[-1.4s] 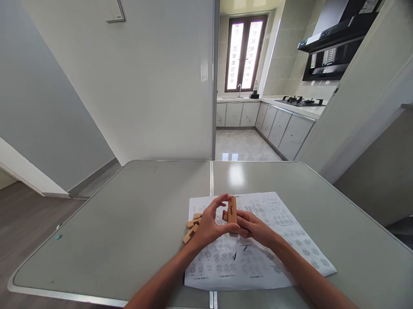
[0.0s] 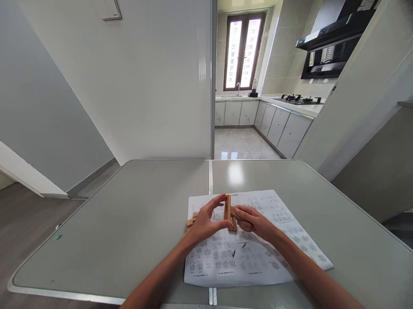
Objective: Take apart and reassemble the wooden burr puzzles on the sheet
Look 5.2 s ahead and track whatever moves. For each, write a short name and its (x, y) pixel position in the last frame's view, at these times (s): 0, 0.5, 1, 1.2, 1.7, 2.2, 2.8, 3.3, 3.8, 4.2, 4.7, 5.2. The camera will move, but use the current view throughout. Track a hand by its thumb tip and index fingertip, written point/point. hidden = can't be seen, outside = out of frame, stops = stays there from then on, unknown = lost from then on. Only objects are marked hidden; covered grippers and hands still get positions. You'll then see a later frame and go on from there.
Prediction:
dark slotted wooden puzzle piece: (228, 209) (221, 201) (223, 204) (225, 207) (227, 208) (229, 199) (219, 201) (215, 198) (222, 203) stops
dark notched wooden puzzle piece: (234, 212) (232, 208) (230, 209) (228, 210) (222, 208) (224, 203) (223, 207) (220, 208) (224, 214) (223, 214) (222, 216) (220, 217)
dark cross-slotted wooden puzzle piece: (233, 224) (233, 224) (233, 224) (233, 224) (233, 224) (233, 224) (233, 224) (231, 219) (236, 194) (228, 193) (223, 206) (220, 206)
left hand: (232, 225)/(227, 195) (225, 213)/(220, 190) (226, 219)/(220, 193) (229, 224)/(223, 195) (231, 227)/(223, 195) (224, 208)/(225, 196) (214, 197)/(219, 207) (209, 194)/(215, 204) (215, 199)/(217, 210) (214, 200)/(216, 209) (218, 201)/(220, 207) (216, 200)/(217, 204)
right hand: (236, 209)/(242, 219) (238, 205)/(237, 215) (238, 207)/(240, 217) (235, 208)/(236, 217) (235, 208)/(235, 217) (236, 204)/(229, 208) (231, 215)/(228, 204) (230, 228)/(227, 201) (238, 196)/(235, 191) (227, 198)/(228, 194) (222, 208)/(222, 199) (222, 212)/(221, 199)

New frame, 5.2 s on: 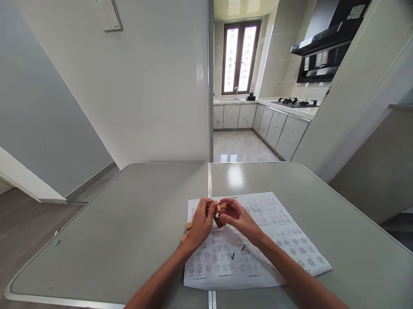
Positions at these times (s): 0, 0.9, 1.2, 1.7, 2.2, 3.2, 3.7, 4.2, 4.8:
dark slotted wooden puzzle piece: (221, 207) (223, 211) (224, 208) (242, 194) (259, 192) (262, 195) stops
dark notched wooden puzzle piece: (219, 221) (222, 218) (223, 216) (241, 188) (257, 187) (263, 188) stops
dark cross-slotted wooden puzzle piece: (219, 209) (217, 216) (218, 215) (245, 196) (260, 196) stops
light notched wooden puzzle bar: (189, 226) (189, 226) (189, 226) (189, 226) (189, 226) (189, 226) (189, 226) (195, 231) (214, 222)
light notched wooden puzzle bar: (185, 237) (185, 237) (185, 237) (185, 237) (185, 237) (185, 237) (185, 237) (189, 242) (196, 237)
left hand: (215, 203)/(216, 208) (214, 202)/(216, 205) (214, 202)/(217, 204) (200, 196)/(201, 194) (208, 201)/(213, 203) (209, 210)/(207, 212) (208, 205)/(207, 210) (206, 206)/(204, 209) (202, 202)/(201, 209)
right hand: (222, 215)/(220, 202) (216, 225)/(219, 203) (218, 223)/(220, 203) (237, 197)/(246, 189) (251, 192)/(265, 187) (247, 195)/(249, 187) (207, 255)/(194, 242) (206, 248)/(198, 240) (206, 236)/(204, 235)

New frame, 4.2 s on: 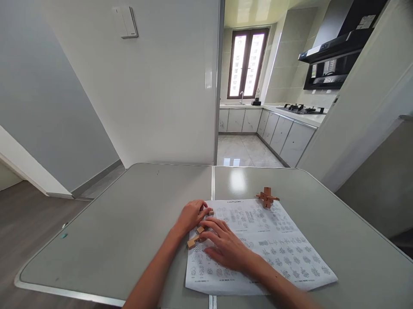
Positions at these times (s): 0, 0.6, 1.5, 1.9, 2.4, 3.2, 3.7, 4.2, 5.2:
light notched wooden puzzle bar: (210, 212) (208, 208) (205, 204) (201, 197) (204, 196) (221, 210) (221, 212) (220, 201) (220, 201)
light notched wooden puzzle bar: (202, 229) (218, 223) (237, 216) (242, 219) (235, 206) (224, 219) (226, 215) (227, 208) (232, 201)
light notched wooden puzzle bar: (196, 240) (201, 236) (224, 213) stops
left hand: (210, 208)/(207, 210) (206, 203)/(204, 210) (206, 202)/(204, 205) (198, 192)/(203, 199) (203, 196)/(209, 195) (219, 208)/(223, 206) (216, 204)/(220, 208) (217, 205)/(222, 201) (219, 206)/(224, 204)
right hand: (208, 249)/(200, 241) (208, 238)/(206, 236) (232, 221)/(233, 210) (242, 229)/(239, 218) (236, 210)/(237, 213) (226, 218)/(223, 217) (231, 206)/(225, 213) (233, 207)/(227, 203) (237, 205)/(236, 200)

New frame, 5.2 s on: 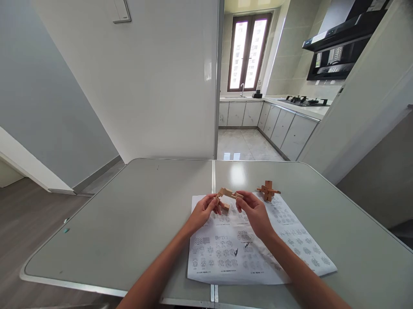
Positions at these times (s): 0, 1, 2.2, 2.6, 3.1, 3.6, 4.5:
light notched wooden puzzle bar: (219, 195) (227, 219) (227, 219) (227, 219) (227, 219) (224, 217) (228, 207)
light notched wooden puzzle bar: (232, 195) (234, 192) (229, 199) (227, 200) (225, 202) (216, 194) (219, 197)
light notched wooden puzzle bar: (223, 207) (222, 206) (224, 199) (225, 202) (226, 207) (215, 199) (221, 202)
left hand: (219, 200)/(224, 198) (218, 206)/(222, 201) (228, 208)/(226, 210) (229, 212)/(227, 201) (230, 216)/(226, 198) (223, 203)/(215, 191) (227, 210)/(219, 191)
right hand: (237, 198)/(236, 194) (239, 195)/(238, 192) (231, 203)/(232, 200) (231, 203)/(232, 199) (231, 202)/(230, 199) (222, 219)/(225, 218) (232, 203)/(232, 214)

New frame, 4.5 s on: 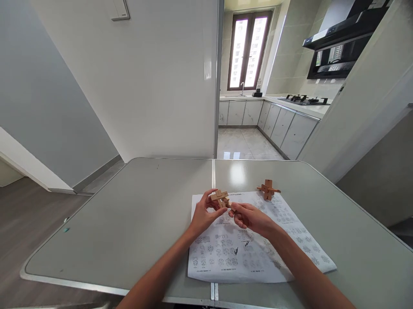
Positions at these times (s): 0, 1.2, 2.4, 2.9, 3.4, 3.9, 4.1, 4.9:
light notched wooden puzzle bar: (228, 206) (229, 205) (228, 208) (229, 202) (224, 205) (224, 207) (224, 201) (259, 193)
light notched wooden puzzle bar: (219, 196) (222, 203) (224, 206) (220, 203) (220, 205) (221, 206) (222, 201) (257, 192)
light notched wooden puzzle bar: (221, 201) (224, 209) (224, 213) (224, 207) (225, 207) (226, 208) (227, 201) (261, 194)
left hand: (227, 209)/(219, 190) (230, 218)/(226, 197) (229, 219)/(231, 201) (231, 218)/(226, 195) (231, 219)/(228, 195) (231, 221)/(229, 196) (228, 212)/(224, 190) (222, 201)/(220, 198)
right hand: (232, 203)/(232, 213) (229, 205)/(243, 217) (228, 210)/(233, 224) (235, 201)/(234, 206) (232, 205)/(234, 213) (233, 204)/(238, 215) (233, 200)/(236, 214) (252, 193)/(255, 196)

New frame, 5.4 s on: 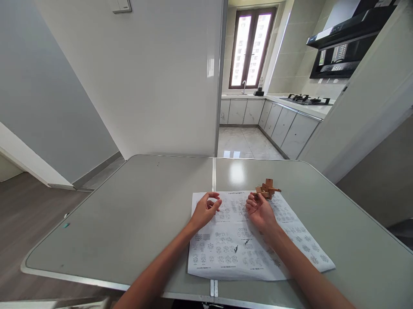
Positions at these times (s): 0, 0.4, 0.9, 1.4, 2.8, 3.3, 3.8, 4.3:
left hand: (222, 199)/(221, 197) (223, 200)/(221, 198) (227, 209)/(225, 217) stops
right hand: (255, 190)/(255, 195) (252, 190)/(251, 196) (224, 209)/(226, 215) stops

